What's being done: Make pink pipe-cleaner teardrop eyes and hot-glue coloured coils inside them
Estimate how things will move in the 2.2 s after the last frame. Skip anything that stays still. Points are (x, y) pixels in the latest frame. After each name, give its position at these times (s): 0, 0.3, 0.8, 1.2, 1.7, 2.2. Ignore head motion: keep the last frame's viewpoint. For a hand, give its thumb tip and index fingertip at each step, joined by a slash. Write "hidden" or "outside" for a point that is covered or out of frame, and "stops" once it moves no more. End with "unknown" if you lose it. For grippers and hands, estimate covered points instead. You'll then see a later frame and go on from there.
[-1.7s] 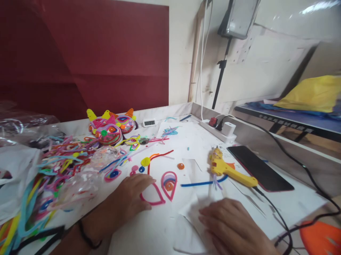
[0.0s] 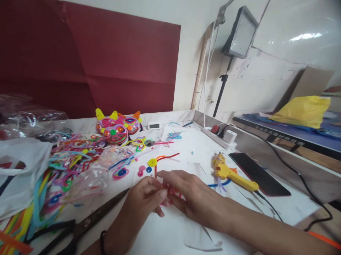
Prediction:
orange coil: hidden hidden hidden (166, 189) (164, 189) (155, 182)
left hand: (170, 189)/(161, 189) (168, 187)/(158, 185) (166, 186)/(158, 184) (169, 194)/(164, 183) (164, 191)/(168, 190) (164, 181)/(156, 180)
right hand: (167, 195)/(157, 185) (164, 197)/(153, 192) (164, 197)/(153, 185) (173, 195)/(161, 174) (172, 192)/(163, 175) (231, 171)/(223, 168)

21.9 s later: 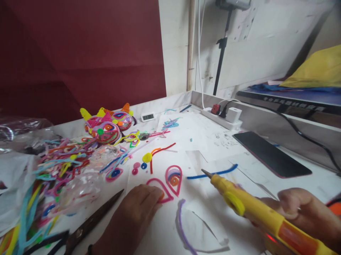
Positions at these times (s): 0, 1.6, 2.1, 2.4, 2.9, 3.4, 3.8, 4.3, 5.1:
yellow hot glue gun: (258, 213) hidden (282, 198) (251, 152) (235, 151) (242, 159) (242, 159) (242, 159) (241, 156)
left hand: (156, 201)/(164, 196) (159, 200)/(166, 198) (155, 210)/(164, 196) unknown

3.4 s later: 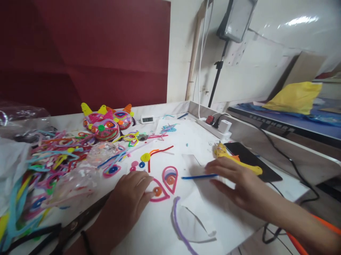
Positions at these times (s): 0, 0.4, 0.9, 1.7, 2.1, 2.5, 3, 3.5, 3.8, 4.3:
left hand: (150, 188)/(156, 182) (148, 189)/(156, 181) (149, 197)/(156, 181) (150, 195)/(154, 177) (151, 196)/(154, 178) (149, 197)/(155, 177) (149, 195)/(157, 179) (149, 192)/(157, 179) (149, 193)/(157, 179) (147, 194)/(156, 180)
right hand: (214, 178)/(203, 174) (179, 178)/(178, 181) (184, 183)/(185, 186) (230, 164)/(224, 155) (237, 169)/(230, 163) (233, 183)/(227, 181) (225, 189)/(218, 188) (242, 180)/(237, 176) (248, 178)/(242, 174) (236, 199)/(222, 194)

